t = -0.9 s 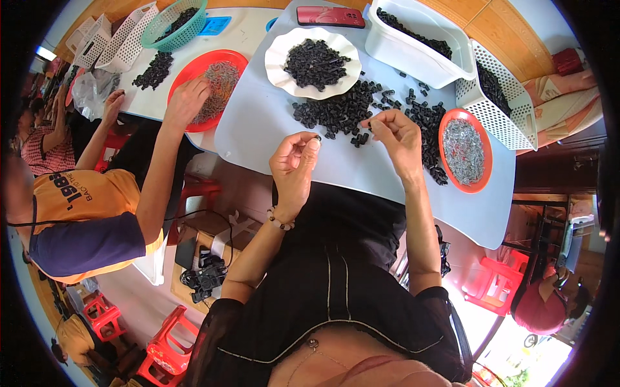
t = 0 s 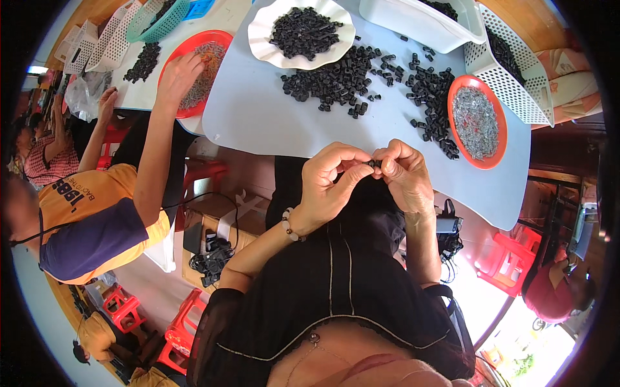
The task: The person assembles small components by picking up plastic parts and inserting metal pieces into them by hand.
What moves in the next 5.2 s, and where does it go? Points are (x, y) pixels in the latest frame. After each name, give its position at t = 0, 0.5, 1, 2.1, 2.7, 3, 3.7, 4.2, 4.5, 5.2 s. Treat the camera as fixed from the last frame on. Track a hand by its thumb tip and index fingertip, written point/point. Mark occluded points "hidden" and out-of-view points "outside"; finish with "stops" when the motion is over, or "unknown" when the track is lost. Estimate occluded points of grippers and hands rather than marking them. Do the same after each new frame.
small black plastic insert: (371, 164) (373, 182) (368, 175) (370, 171) (370, 182) (370, 186) (364, 185) (355, 162) (342, 154) (344, 155)
small black plastic cap: (379, 164) (377, 182) (371, 174) (379, 168) (374, 182) (373, 187) (366, 185) (367, 160) (374, 130) (368, 122)
left hand: (368, 169)/(368, 158) (369, 179)/(368, 176) (364, 175)/(364, 170) (365, 175)/(365, 166) (363, 183)/(363, 176) (367, 185)/(366, 181) (360, 180)/(361, 178) (353, 167)/(351, 159) (343, 161)/(340, 152) (345, 162)/(342, 153)
right hand: (387, 160)/(383, 164) (381, 181)/(382, 182) (373, 171)/(375, 174) (387, 166)/(382, 164) (382, 177)/(380, 181) (378, 182)/(378, 187) (367, 180)/(372, 184) (372, 157)/(375, 161) (377, 137)/(383, 128) (384, 99)/(383, 94)

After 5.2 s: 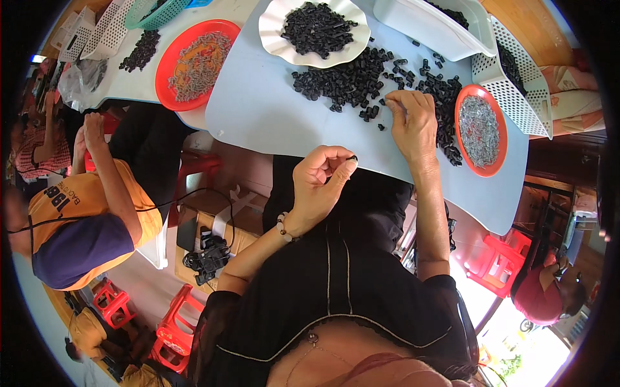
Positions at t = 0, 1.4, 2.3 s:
small black plastic insert: (354, 158) (371, 181) (366, 183)
small black plastic cap: (383, 102) (378, 182) (370, 184)
left hand: (355, 165)/(352, 156) (360, 181)/(362, 174) (361, 183)/(365, 178)
right hand: (394, 103)/(394, 98) (381, 177)/(377, 181) (368, 181)/(371, 185)

